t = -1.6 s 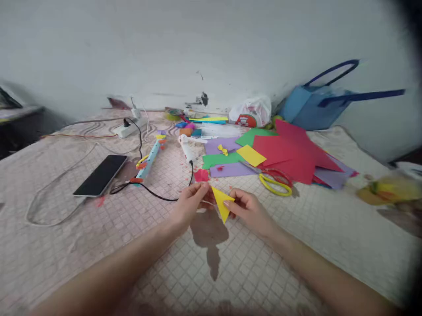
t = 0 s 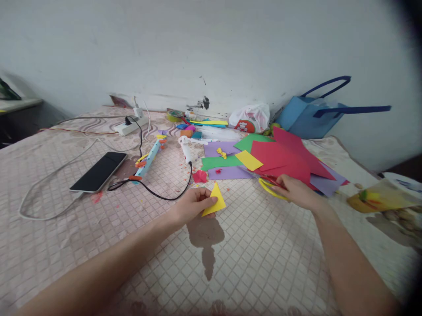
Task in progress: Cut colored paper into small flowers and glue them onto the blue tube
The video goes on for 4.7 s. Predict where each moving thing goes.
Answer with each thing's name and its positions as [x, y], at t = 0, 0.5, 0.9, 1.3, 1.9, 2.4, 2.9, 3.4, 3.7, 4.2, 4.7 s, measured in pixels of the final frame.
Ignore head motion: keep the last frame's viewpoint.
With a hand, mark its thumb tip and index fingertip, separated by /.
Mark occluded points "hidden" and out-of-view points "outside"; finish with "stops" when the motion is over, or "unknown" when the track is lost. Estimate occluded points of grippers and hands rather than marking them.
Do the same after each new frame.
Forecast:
folded yellow paper: [216, 200] [216, 200] [213, 195] [204, 184] [206, 186] [222, 216] [222, 220] [219, 209] [210, 190] [206, 186] [206, 185]
yellow and red scissors: [264, 180] [243, 184] [235, 189] [232, 202] [230, 203] [245, 193] [254, 181] [238, 197] [236, 201] [230, 204] [229, 205]
left hand: [221, 199]/[214, 204] [221, 197]/[214, 202] [217, 192]/[210, 197] [208, 180]/[202, 183] [209, 181]/[203, 185] [227, 213]/[218, 216] [229, 215]/[218, 217] [224, 202]/[217, 206] [211, 185]/[205, 189] [207, 180]/[201, 184] [205, 178]/[201, 184]
right hand: [271, 187]/[279, 188] [230, 200]/[233, 194] [224, 200]/[231, 198] [230, 207]/[224, 211] [226, 209]/[224, 213] [226, 205]/[233, 198] [238, 191]/[244, 186] [222, 210]/[231, 203] [226, 209]/[228, 206] [219, 215]/[228, 216] [222, 215]/[227, 217]

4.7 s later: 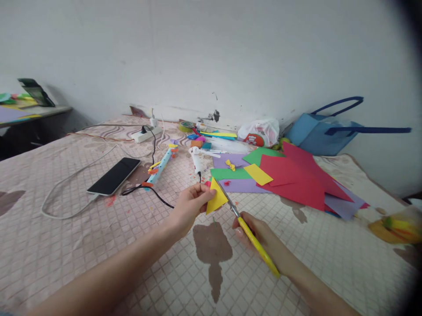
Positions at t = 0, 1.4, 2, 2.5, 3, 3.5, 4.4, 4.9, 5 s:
folded yellow paper: [217, 197] [227, 213] [218, 197] [218, 197] [219, 199] [227, 220] [227, 224] [224, 214] [222, 209]
yellow and red scissors: [240, 219] [266, 193] [243, 220] [243, 220] [247, 210] [253, 207] [251, 208] [253, 208] [253, 212]
left hand: [217, 190]/[212, 196] [228, 207]/[221, 212] [218, 191]/[212, 196] [217, 191]/[213, 195] [219, 193]/[214, 198] [231, 207]/[227, 210] [234, 215]/[228, 222] [231, 211]/[226, 216] [228, 207]/[224, 210]
right hand: [232, 230]/[237, 232] [258, 199]/[258, 205] [235, 228]/[240, 233] [235, 228]/[241, 233] [239, 220]/[241, 224] [234, 220]/[241, 215] [233, 222]/[240, 218] [242, 215]/[242, 218] [243, 217]/[240, 222]

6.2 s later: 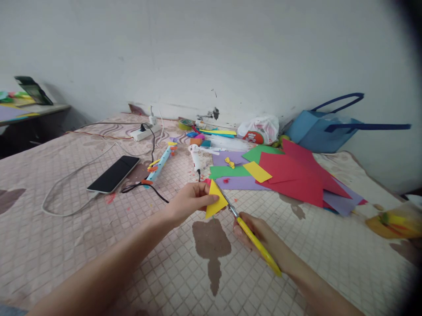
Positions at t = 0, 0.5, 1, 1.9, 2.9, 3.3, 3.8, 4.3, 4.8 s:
folded yellow paper: [216, 200] [216, 201] [217, 202] [217, 204] [224, 214] [224, 224] [227, 220] [225, 212] [228, 218]
yellow and red scissors: [239, 220] [239, 220] [240, 220] [239, 220] [266, 192] [246, 206] [251, 198] [272, 192] [273, 194]
left hand: [222, 199]/[216, 202] [222, 200]/[216, 202] [222, 200]/[216, 202] [224, 203]/[218, 205] [230, 212]/[222, 215] [232, 212]/[225, 214] [232, 216]/[223, 222] [229, 207]/[219, 213] [229, 206]/[223, 212]
right hand: [231, 231]/[243, 236] [230, 231]/[243, 237] [231, 232]/[240, 235] [230, 231]/[244, 235] [255, 196]/[259, 201] [230, 222]/[238, 220] [240, 210]/[245, 209] [274, 193]/[278, 189] [233, 213]/[237, 220]

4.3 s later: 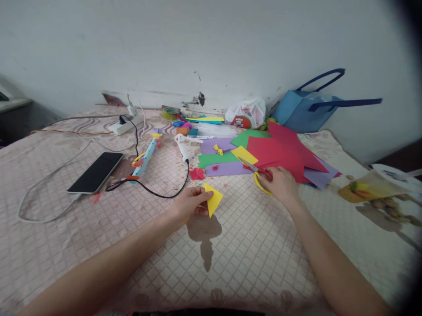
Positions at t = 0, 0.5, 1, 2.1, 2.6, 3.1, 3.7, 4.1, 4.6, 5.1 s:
left hand: [216, 193]/[208, 199] [216, 192]/[211, 198] [212, 191]/[211, 195] [217, 196]/[214, 196] [220, 201]/[217, 204] [218, 199]/[214, 202] [214, 196]/[212, 197] [216, 195]/[213, 198] [218, 200]/[211, 200] [218, 194]/[214, 197]
right hand: [260, 175]/[264, 171] [220, 198]/[225, 204] [224, 200]/[219, 194] [221, 195]/[222, 197] [219, 198]/[222, 199] [220, 195]/[222, 197] [218, 199]/[219, 200] [220, 195]/[222, 198] [219, 195]/[223, 200] [219, 196]/[223, 190]

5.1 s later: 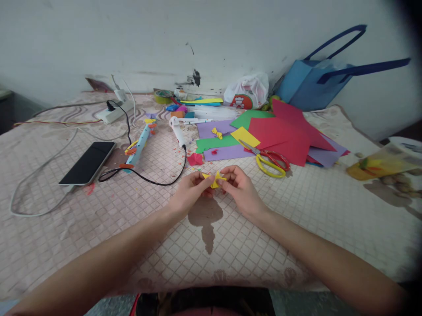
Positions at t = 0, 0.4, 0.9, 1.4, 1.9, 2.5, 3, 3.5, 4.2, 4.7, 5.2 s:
left hand: [217, 178]/[213, 182] [217, 180]/[213, 184] [216, 180]/[212, 179] [221, 189]/[216, 182] [218, 181]/[219, 187] [216, 181]/[213, 186] [213, 181]/[213, 186] [217, 184]/[214, 190] [219, 186]/[216, 194] stops
right hand: [218, 180]/[223, 174] [215, 185]/[218, 179] [214, 189]/[216, 178] [219, 184]/[221, 175] [219, 181]/[227, 188] [221, 178]/[223, 190] [224, 184]/[219, 178] [220, 182]/[221, 184] [219, 179]/[223, 182] stops

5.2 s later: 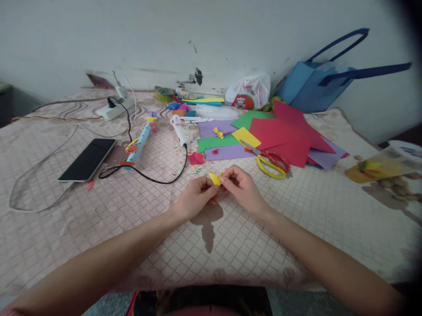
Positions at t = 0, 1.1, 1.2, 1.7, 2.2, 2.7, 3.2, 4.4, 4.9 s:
folded yellow paper: [215, 179] [215, 179] [215, 179] [221, 178] [217, 177] [222, 179] [223, 193] [221, 180] [220, 180]
right hand: [220, 178]/[225, 181] [219, 179]/[223, 178] [220, 178]/[223, 175] [222, 179]/[224, 169] [222, 179]/[223, 171] [228, 183]/[224, 175] [225, 186]/[220, 174] [221, 180]/[224, 183] [221, 179]/[225, 182]

